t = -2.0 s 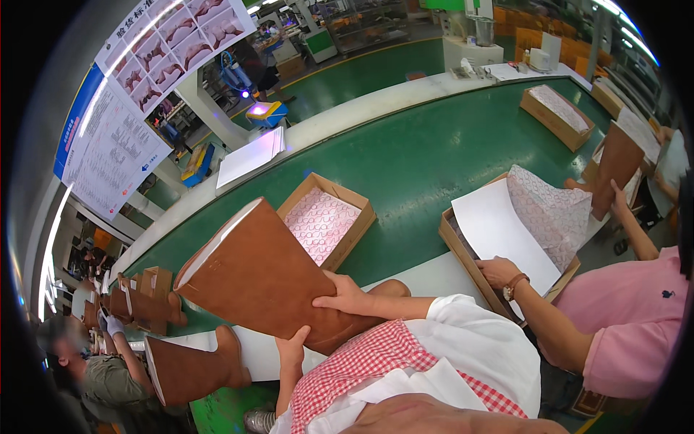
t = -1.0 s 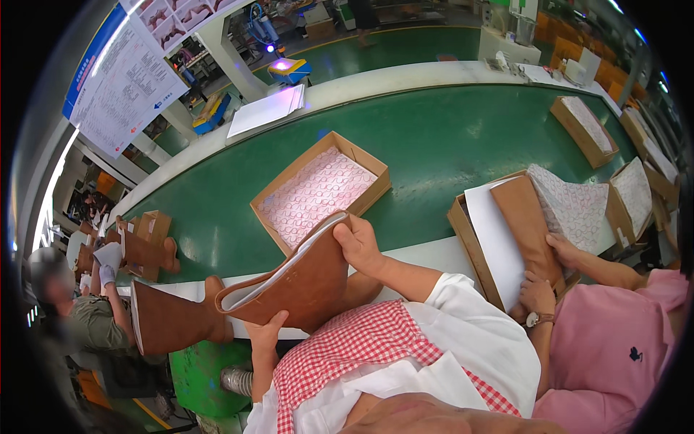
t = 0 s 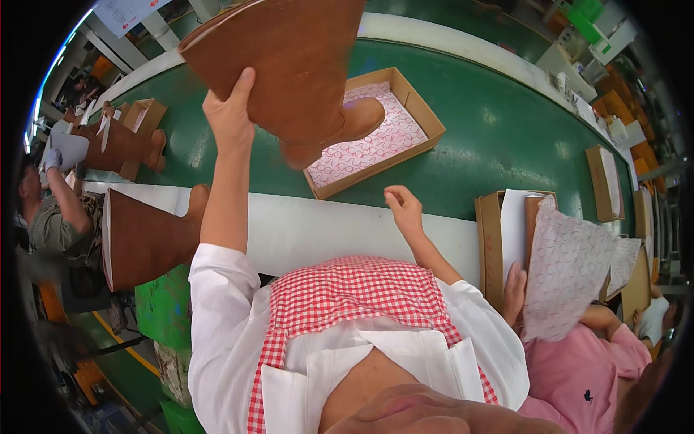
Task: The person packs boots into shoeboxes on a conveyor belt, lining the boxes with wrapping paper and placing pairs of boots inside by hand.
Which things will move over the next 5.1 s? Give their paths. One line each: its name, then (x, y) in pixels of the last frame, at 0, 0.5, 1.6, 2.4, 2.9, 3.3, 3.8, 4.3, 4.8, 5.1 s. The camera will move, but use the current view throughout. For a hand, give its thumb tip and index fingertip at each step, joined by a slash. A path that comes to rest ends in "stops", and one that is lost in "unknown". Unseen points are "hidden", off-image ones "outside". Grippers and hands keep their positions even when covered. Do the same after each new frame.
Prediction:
tall brown boot: (298, 76) (329, 81) (347, 94) stops
tall brown boot: (152, 239) (152, 239) (147, 230) (368, 93) (439, 139) stops
open cardboard shoebox: (371, 135) (371, 135) (371, 135) (371, 135) (376, 135) (369, 138) (411, 150) (440, 159) (401, 146) (401, 146)
open cardboard shoebox: (141, 119) (141, 119) (141, 119) (141, 119) (141, 119) (141, 119) (141, 119) (141, 119) (177, 112) (160, 139)
left hand: (246, 70)/(233, 56) (299, 85)/(293, 78) (149, 248)/(143, 246) (341, 113)/(330, 95) (278, 186)/(280, 181) (262, 243)/(264, 238) (274, 239)/(276, 233) (203, 179)/(199, 177) (211, 149)/(195, 143) (229, 145)/(219, 151)
right hand: (387, 195)/(387, 190) (376, 217)/(377, 214) (366, 216)/(366, 213) (359, 218)/(362, 218) (358, 190)/(359, 178) (368, 186)/(376, 180) (418, 202)/(426, 200) (452, 207)/(455, 195) (396, 221)/(395, 210) (338, 191)/(340, 170)

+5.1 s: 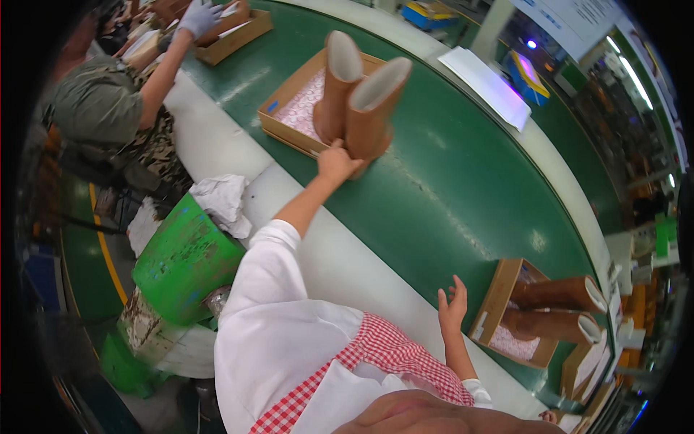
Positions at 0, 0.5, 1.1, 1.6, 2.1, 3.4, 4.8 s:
tall brown boot: (372, 112) (413, 155) (468, 179) (518, 246) (507, 314) (288, 267) (268, 240)
tall brown boot: (338, 87) (338, 87) (338, 87) (338, 87) (338, 87) (479, 248) (344, 267)
open cardboard shoebox: (312, 109) (338, 127) (347, 138) (416, 176) (498, 286) stops
left hand: (361, 162)/(344, 158) (381, 204)/(373, 199) (382, 219)/(380, 206) (410, 253)/(419, 245) (452, 336)/(469, 295) (206, 210)/(240, 166) (364, 292)/(335, 265)
right hand: (440, 293)/(455, 278) (378, 201)/(413, 181) (456, 210)/(465, 206) (523, 278)/(532, 268) (518, 335)/(530, 313) (444, 267)/(496, 261) (368, 321)/(380, 294)

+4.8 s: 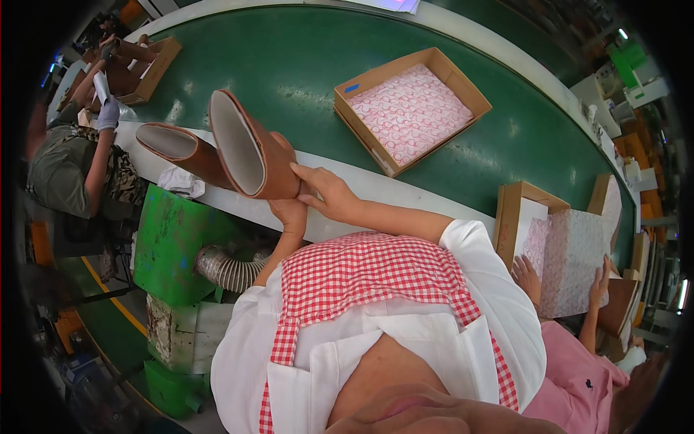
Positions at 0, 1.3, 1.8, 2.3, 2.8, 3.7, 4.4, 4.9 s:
tall brown boot: (258, 154) (243, 158) stops
open cardboard shoebox: (412, 111) (424, 120) (438, 115) (432, 127) stops
pink-patterned wrapping paper: (410, 113) (423, 122) (458, 125) (474, 130) (465, 132) (498, 137) (502, 136) (507, 141)
white paper sheet: hidden hidden (399, 106) (399, 106) (399, 106) (399, 106) (438, 121) (448, 122)
left hand: (299, 179)/(271, 171) (299, 225)/(296, 227) (400, 148)/(400, 141) (398, 149)/(381, 130) (400, 159)/(399, 157) (451, 153)/(447, 131) (467, 152)/(473, 139) (469, 187)/(478, 151)
right hand: (304, 197)/(301, 165) (375, 139)/(377, 141) (511, 145)/(512, 146) (513, 160)/(520, 151) (398, 142)/(413, 133) (495, 139)/(496, 138) (504, 123)/(500, 114) (512, 127)/(505, 120)

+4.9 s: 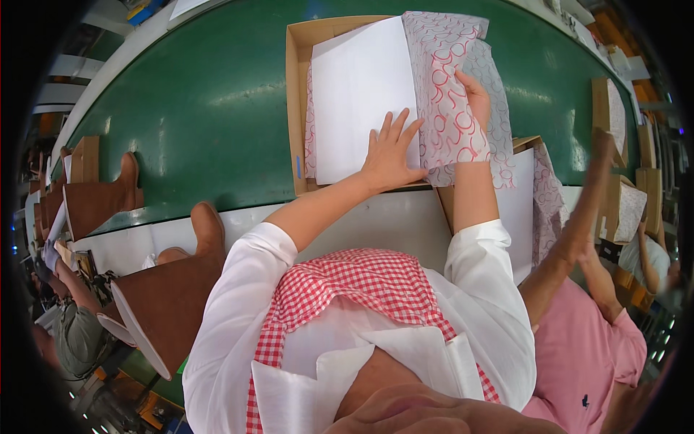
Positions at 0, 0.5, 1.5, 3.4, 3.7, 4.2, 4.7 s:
tall brown boot: (169, 302) (169, 302) (169, 302) (169, 302) (169, 302) (169, 302) (188, 264)
pink-patterned wrapping paper: (455, 98) (454, 95) (370, 95) (370, 108) (353, 112) (344, 103) (434, 105)
white paper sheet: (363, 100) (363, 107) (203, 136) (216, 135) stops
left hand: (424, 172)/(420, 121) (392, 169)/(401, 130) (194, 193)/(182, 183) (318, 120)/(314, 97) (335, 168)/(334, 159) (258, 277)/(265, 277) (208, 275)/(207, 262)
right hand: (456, 74)/(443, 65) (468, 75)/(453, 68) (292, 42)/(286, 42) (461, 75)/(464, 57) (353, 114)/(356, 93) (351, 137)/(345, 113) (362, 113)/(360, 96)

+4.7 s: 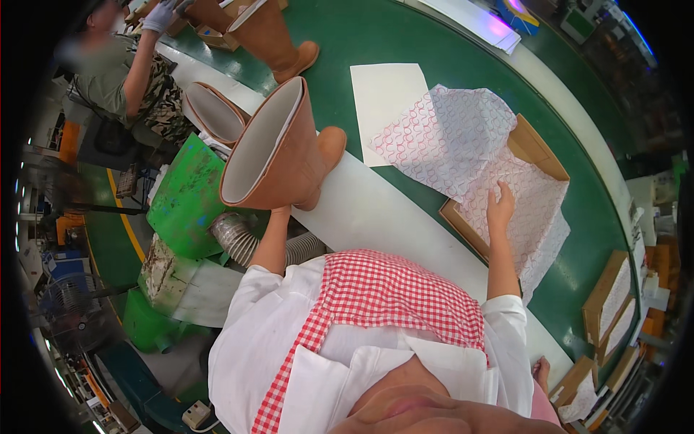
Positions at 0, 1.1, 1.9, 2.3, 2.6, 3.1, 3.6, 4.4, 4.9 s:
tall brown boot: (219, 115) (219, 115) (219, 115) (219, 115) (219, 115) (219, 115) (350, 158) (536, 223) (531, 214)
tall brown boot: (284, 152) (311, 112) (506, 231) (495, 206) (490, 214) (542, 281) (510, 330) (508, 348) (565, 348)
left hand: (270, 180)/(276, 170) (161, 113)/(161, 73) (478, 200)/(502, 179) (453, 184)/(473, 175) (429, 197)/(449, 171) (239, 173)/(261, 189) (306, 150)/(313, 136) (533, 186)/(535, 177) (529, 187)/(534, 175)
right hand: (491, 191)/(499, 181) (518, 165)/(502, 144) (534, 203)/(519, 185) (531, 177)/(519, 158) (533, 184)/(516, 170) (573, 293)/(581, 276) (530, 339)/(546, 328) (523, 357)/(534, 349) (552, 359)/(561, 355)

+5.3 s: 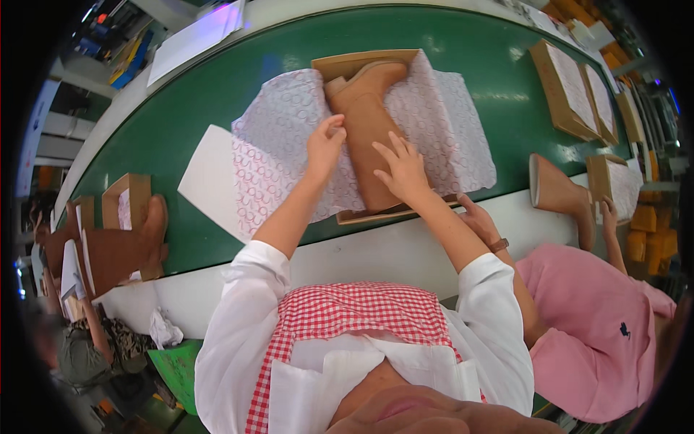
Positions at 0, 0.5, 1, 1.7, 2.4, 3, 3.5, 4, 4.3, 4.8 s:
tall brown boot: (371, 130) (568, 243) stops
pink-patterned wrapping paper: (331, 146) (331, 146) (349, 122) (531, 165) (549, 188) (495, 238) stops
white paper sheet: (217, 182) (217, 182) (217, 182) (249, 177) (260, 167) (347, 180) (350, 233) (372, 244) (446, 243) (481, 240)
left hand: (341, 136)/(342, 124) (277, 186)/(282, 180) (341, 200)/(345, 199) (260, 208)/(236, 198) (235, 199)/(235, 191) (296, 221)/(295, 189) (285, 250)/(283, 233) (291, 266)/(290, 251) (292, 269)/(293, 257) (292, 270)/(295, 260)
right hand: (381, 173)/(378, 144) (370, 159)/(376, 131) (321, 165)/(302, 146) (598, 187)/(603, 187) (524, 188)/(537, 172) (432, 239)/(428, 223) (402, 265)/(404, 258) (426, 269)/(427, 259) (491, 271)/(494, 258) (536, 279)/(539, 267)

